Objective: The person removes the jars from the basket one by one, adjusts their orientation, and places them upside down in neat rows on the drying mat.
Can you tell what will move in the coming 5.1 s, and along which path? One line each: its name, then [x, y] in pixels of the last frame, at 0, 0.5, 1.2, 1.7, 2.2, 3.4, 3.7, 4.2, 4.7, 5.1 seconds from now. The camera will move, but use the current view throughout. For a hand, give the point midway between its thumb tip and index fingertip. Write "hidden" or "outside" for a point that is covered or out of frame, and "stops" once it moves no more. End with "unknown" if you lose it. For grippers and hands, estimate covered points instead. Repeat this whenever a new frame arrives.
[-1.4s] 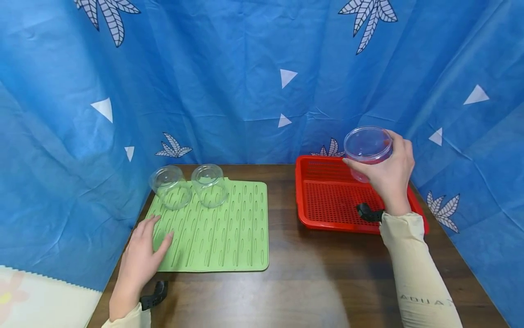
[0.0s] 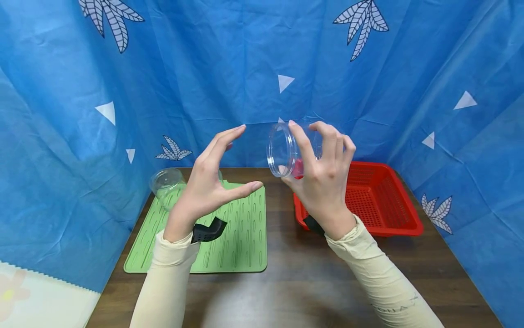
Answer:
clear plastic jar: [294, 149] [285, 153] [284, 154] [278, 153] [280, 156] [273, 153] [264, 151] [256, 157] [249, 168] [245, 175]
left hand: [252, 157] [267, 155] [268, 158] [260, 156] [258, 161] [241, 159] [219, 163] [187, 197] [162, 240] [160, 252]
right hand: [282, 144] [263, 142] [261, 149] [261, 179] [312, 148] [295, 148] [281, 144] [257, 152] [248, 162] [243, 167]

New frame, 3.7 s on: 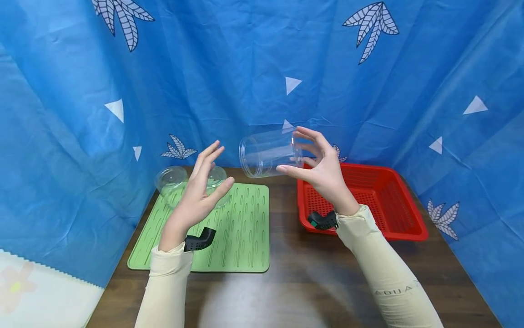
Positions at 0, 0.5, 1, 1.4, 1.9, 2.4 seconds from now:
clear plastic jar: [272, 152] [263, 158] [255, 168] [251, 175] [246, 183] [245, 185]
left hand: [227, 164] [193, 197] [167, 238] [165, 250] stops
right hand: [289, 146] [264, 153] [254, 163] [249, 167] [242, 177] [238, 180]

